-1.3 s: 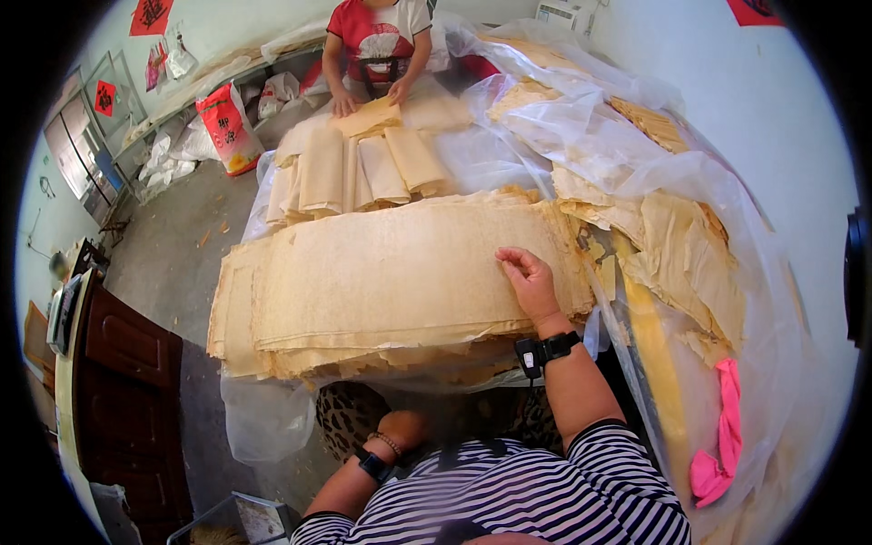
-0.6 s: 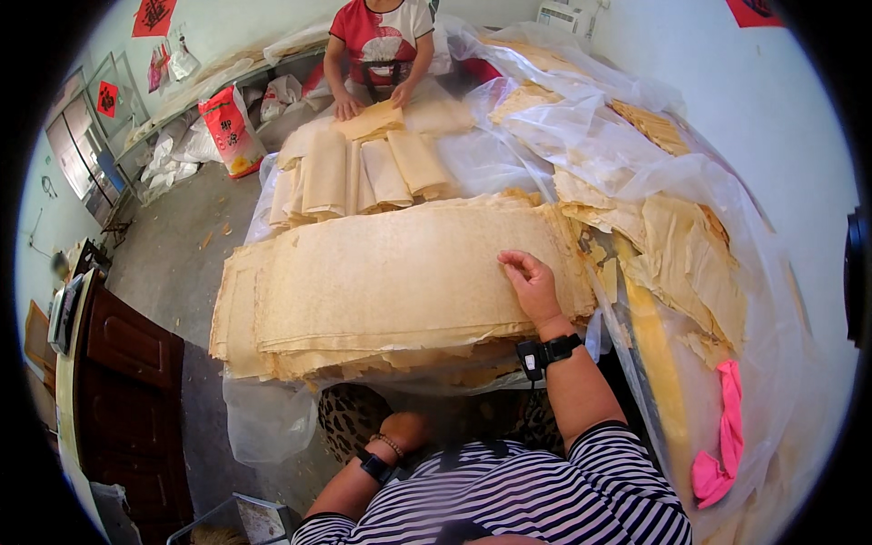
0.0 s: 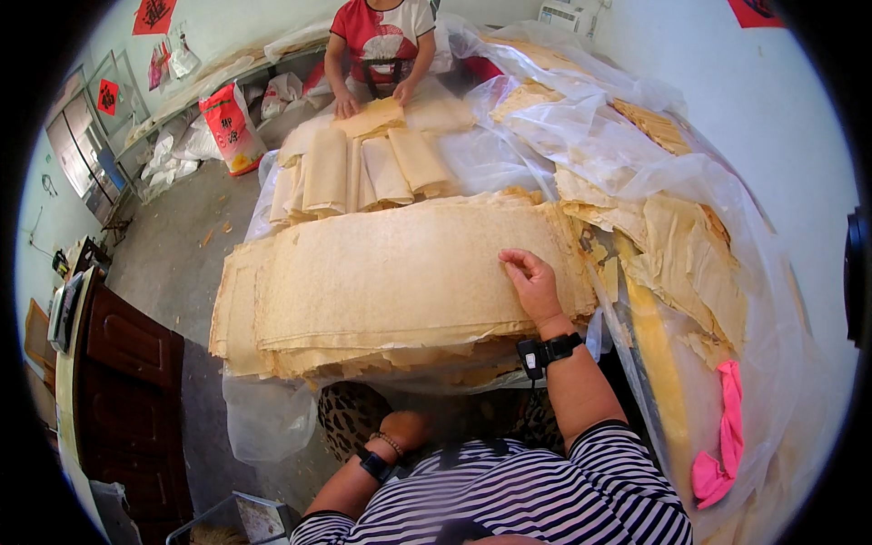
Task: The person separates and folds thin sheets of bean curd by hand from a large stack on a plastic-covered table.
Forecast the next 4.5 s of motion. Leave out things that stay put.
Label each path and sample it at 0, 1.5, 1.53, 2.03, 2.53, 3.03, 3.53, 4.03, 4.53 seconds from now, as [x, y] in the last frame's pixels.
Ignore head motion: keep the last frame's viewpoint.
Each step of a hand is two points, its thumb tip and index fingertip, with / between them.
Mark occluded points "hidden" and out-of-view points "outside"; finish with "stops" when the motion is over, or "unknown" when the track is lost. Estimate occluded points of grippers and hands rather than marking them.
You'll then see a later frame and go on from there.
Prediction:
large thin bean curd sheet: [402, 272] [402, 272] [402, 272] [402, 272] [420, 260] stops
left hand: [432, 427]/[427, 424] [333, 364]/[334, 356] [336, 366]/[337, 358] [506, 322]/[512, 313] [541, 306]/[541, 298] [536, 293]/[535, 290] [551, 301]/[544, 294] [552, 285]/[541, 286] [550, 286]/[539, 286]
right hand: [508, 264]/[504, 255] [506, 280]/[499, 270] [507, 288]/[501, 278] [585, 322]/[579, 309] [589, 310]/[573, 299] [562, 296]/[565, 280] [572, 296]/[557, 293] stops

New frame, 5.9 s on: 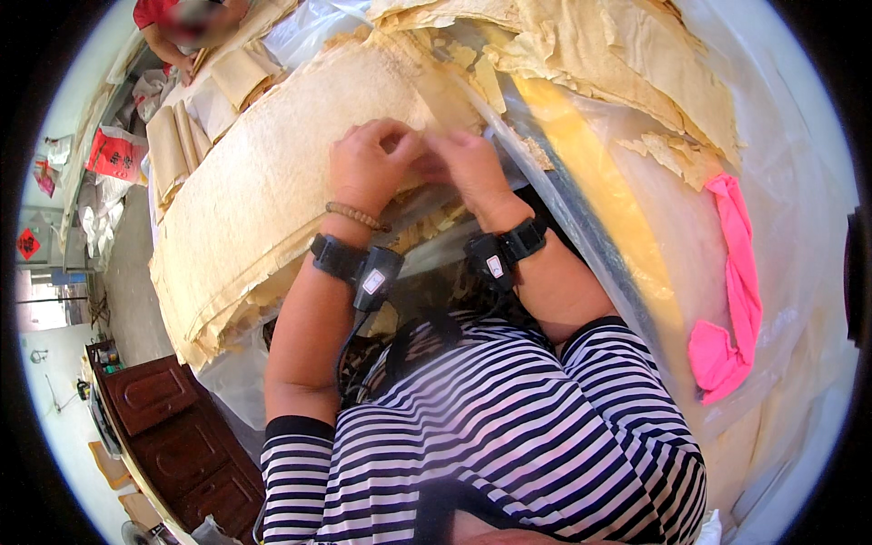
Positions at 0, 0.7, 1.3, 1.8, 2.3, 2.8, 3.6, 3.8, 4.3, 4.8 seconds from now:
large thin bean curd sheet: [293, 158] [284, 158] [266, 166] [287, 143] [284, 152] [208, 183] [262, 189] [250, 195] [242, 207] [222, 238]
left hand: [411, 133]/[403, 135] [397, 125]/[383, 118] [338, 93]/[336, 88] [234, 124]/[230, 109] [241, 140]/[235, 120] [109, 210]/[110, 197] [304, 300]/[301, 286] [257, 310]/[250, 296] [222, 334]/[212, 325] [211, 336]/[215, 332]
right hand: [430, 132]/[420, 140] [433, 136]/[426, 144] [368, 130]/[371, 109] [342, 126]/[356, 101] [330, 104]/[342, 76] [336, 101]/[346, 77] [326, 166]/[331, 190] [310, 146]/[309, 163] [367, 140]/[365, 149] [298, 223]/[320, 254]

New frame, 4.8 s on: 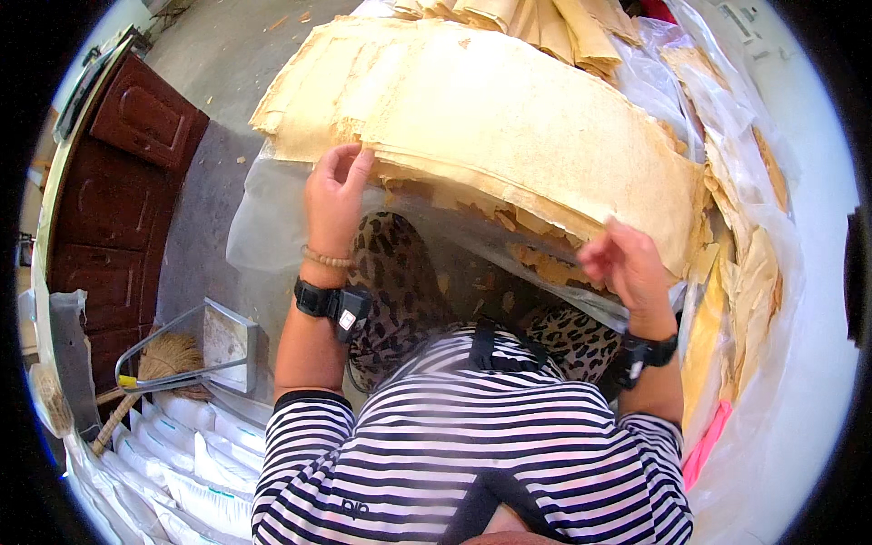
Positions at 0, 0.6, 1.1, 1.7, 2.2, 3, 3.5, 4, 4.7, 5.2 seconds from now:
large thin bean curd sheet: [518, 120] [532, 119] [531, 115] [526, 118] [527, 114] [538, 115] [482, 94] [509, 86] [594, 123] [686, 171]
left hand: [364, 152]/[360, 152] [367, 133]/[364, 127] [377, 121]/[385, 126] [385, 122]/[389, 125] [390, 127]/[392, 126] [402, 122]/[393, 119] [397, 114]/[369, 104] [442, 92]/[454, 77] [514, 94]/[520, 76] [517, 104]/[531, 95]
right hand: [612, 215]/[592, 244] [412, 138]/[411, 127] [403, 136]/[408, 126] [404, 118]/[410, 116] [397, 108]/[409, 110] [399, 99]/[421, 96] [492, 75]/[483, 86] [544, 84]/[534, 83] [686, 122]/[667, 115] [814, 219]/[796, 200]

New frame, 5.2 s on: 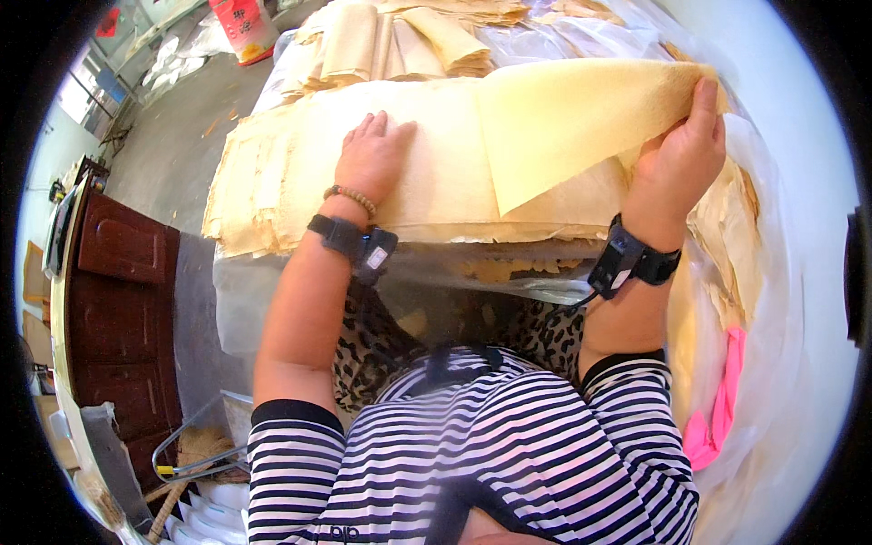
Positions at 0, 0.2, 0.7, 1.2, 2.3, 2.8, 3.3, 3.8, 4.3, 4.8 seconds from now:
large thin bean curd sheet: [565, 123] [587, 126] [616, 137] [485, 170] [476, 27] [439, 149] [442, 150] [442, 145] [433, 157] [333, 165]
torn bean curd scrap: hidden hidden hidden hidden hidden [744, 239] [744, 239] [740, 222] [589, 128] [448, 162]
left hand: [396, 140]/[408, 125] [394, 139]/[406, 123] [387, 140]/[397, 123] [341, 221]/[350, 195] [221, 99]/[222, 91] [257, 199]/[268, 197] [255, 205]/[265, 199] [259, 203]/[268, 195] [279, 202]/[282, 192] [280, 212]/[280, 200]
right hand: [714, 86]/[686, 81] [745, 97]/[718, 85] [737, 33]/[729, 5] [455, 297]/[432, 290] [633, 36]/[599, 33] [605, 198]/[596, 215] [702, 199]/[712, 202] [750, 217]/[745, 223] [549, 127]/[542, 133] [375, 181]/[379, 158]

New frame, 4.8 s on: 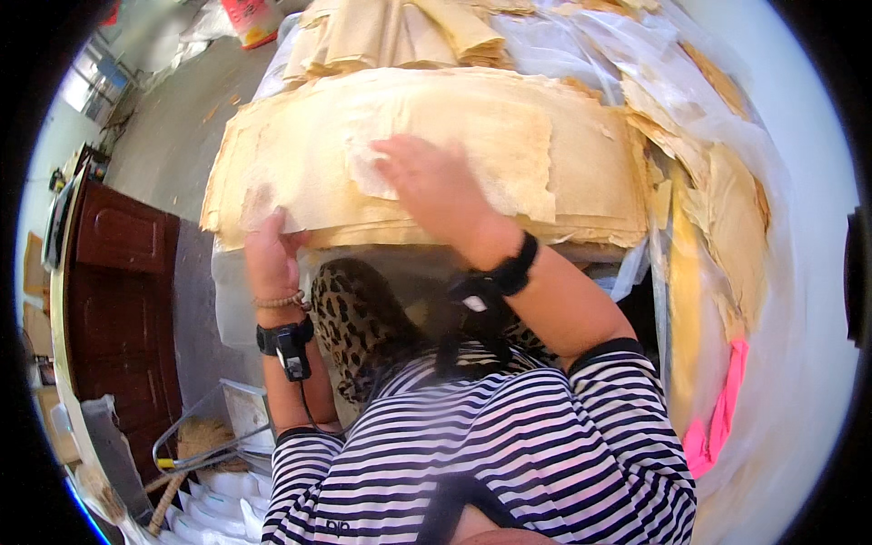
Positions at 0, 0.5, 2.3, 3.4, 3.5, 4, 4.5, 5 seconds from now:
large thin bean curd sheet: [334, 157] [325, 149] [452, 134] [447, 184] [450, 179] [412, 132] [400, 141] [400, 131]
torn bean curd scrap: [456, 157] [441, 147] hidden hidden hidden hidden hidden hidden
left hand: [278, 207]/[279, 194] [252, 173]/[266, 163] [410, 139]/[381, 116] [454, 243]/[477, 221] [444, 243]/[474, 214] [384, 182]/[384, 169] [370, 167]/[362, 160] [409, 198]/[413, 160]
right hand: [379, 176]/[383, 150] [449, 179]/[453, 140] [494, 171]/[497, 143] [507, 286]/[488, 288] [541, 248]/[507, 256] [452, 185]/[449, 140] [443, 181]/[434, 142] [453, 179]/[442, 133]

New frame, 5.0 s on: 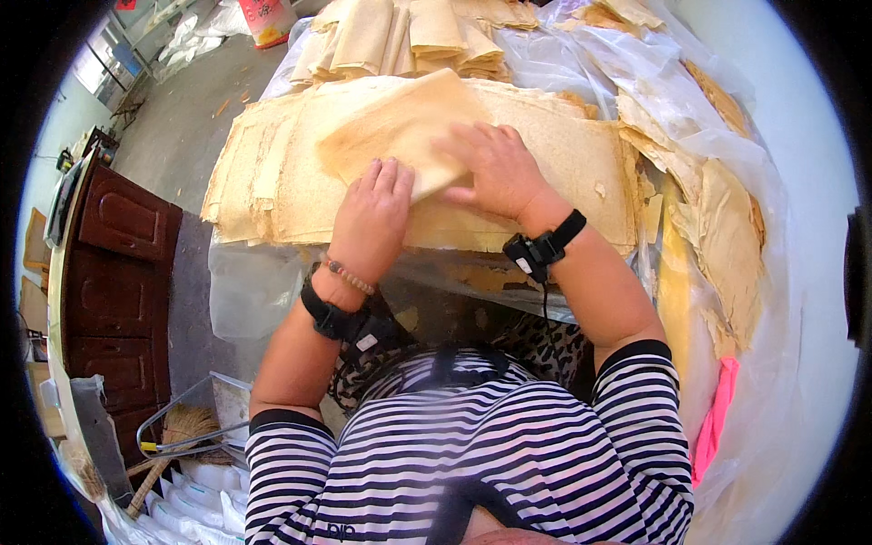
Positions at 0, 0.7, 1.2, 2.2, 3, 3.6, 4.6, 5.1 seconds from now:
large thin bean curd sheet: [402, 139] [415, 177] [422, 180] [395, 42] stops
large thin bean curd sheet: [443, 218] [443, 218] [443, 218] [443, 218] [443, 218] [498, 175] [434, 153] [438, 155]
left hand: [403, 202]/[408, 165] [331, 168]/[328, 171] [439, 210]/[425, 155] [395, 72]/[391, 61] [298, 250]/[291, 226] [274, 243]/[275, 230] [291, 240]/[297, 229] [294, 227]/[302, 221]
right hand: [446, 187]/[439, 142] [496, 163]/[497, 173] [483, 144]/[499, 124] [574, 265]/[577, 245] [637, 249]/[623, 241] [640, 212]/[631, 218] [402, 227]/[400, 213] [322, 231]/[325, 212]

